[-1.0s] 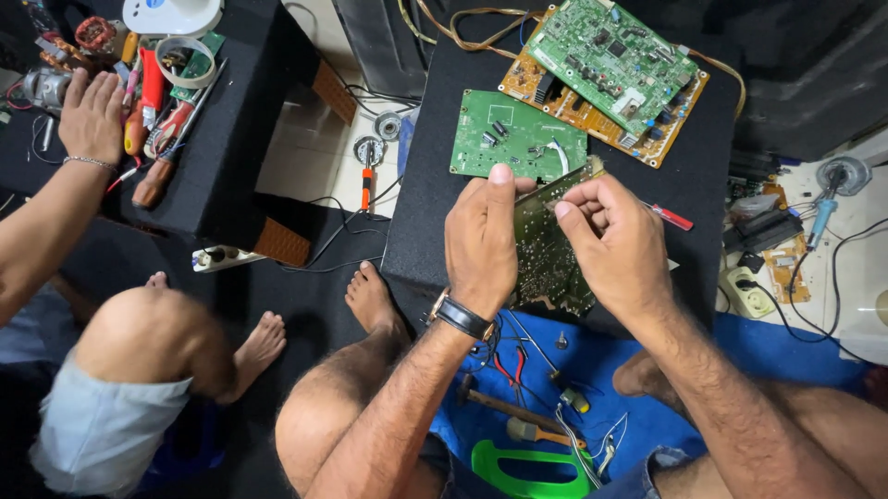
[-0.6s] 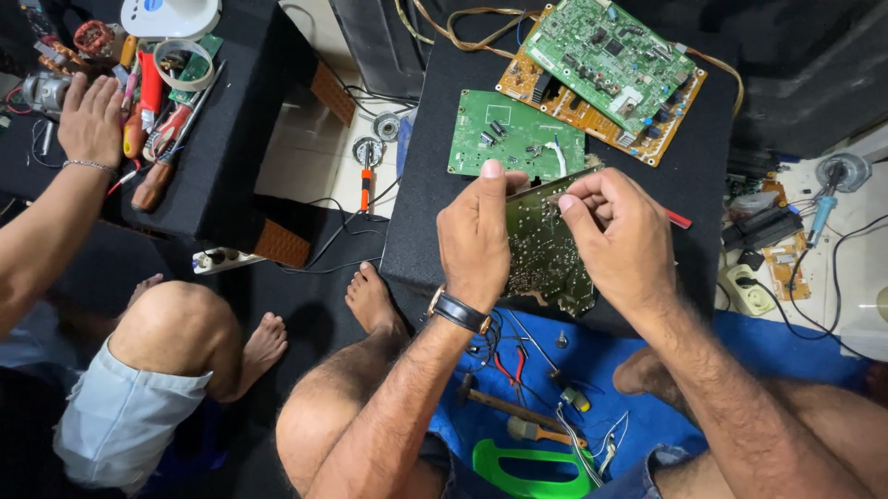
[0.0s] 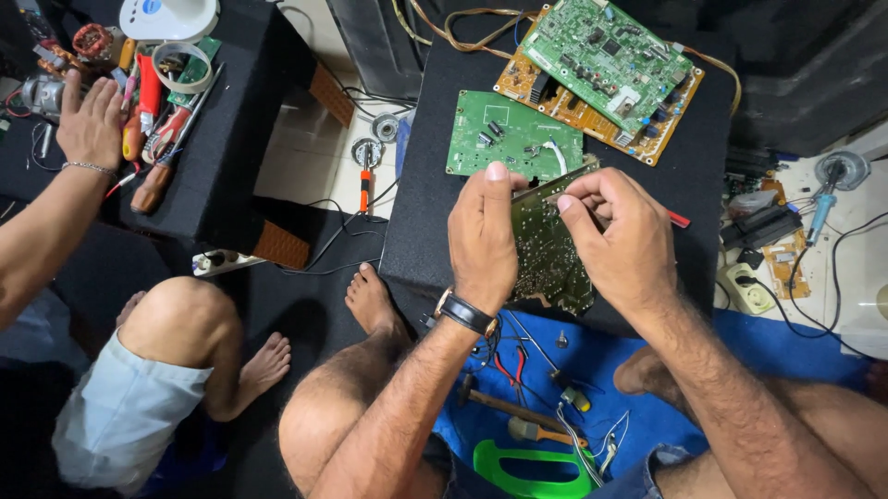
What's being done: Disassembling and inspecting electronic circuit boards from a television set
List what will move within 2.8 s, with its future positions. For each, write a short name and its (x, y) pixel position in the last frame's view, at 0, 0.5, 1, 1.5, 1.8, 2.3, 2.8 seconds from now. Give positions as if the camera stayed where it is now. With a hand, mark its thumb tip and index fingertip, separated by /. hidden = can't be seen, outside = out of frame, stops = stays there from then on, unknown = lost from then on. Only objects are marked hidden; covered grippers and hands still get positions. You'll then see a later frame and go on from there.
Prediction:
right hand: (569, 198)/(570, 196) (568, 197)/(569, 194) (554, 192)/(567, 195) (545, 203)/(551, 206) (575, 200)/(576, 181) (587, 190)/(569, 172) (582, 195)/(565, 184)

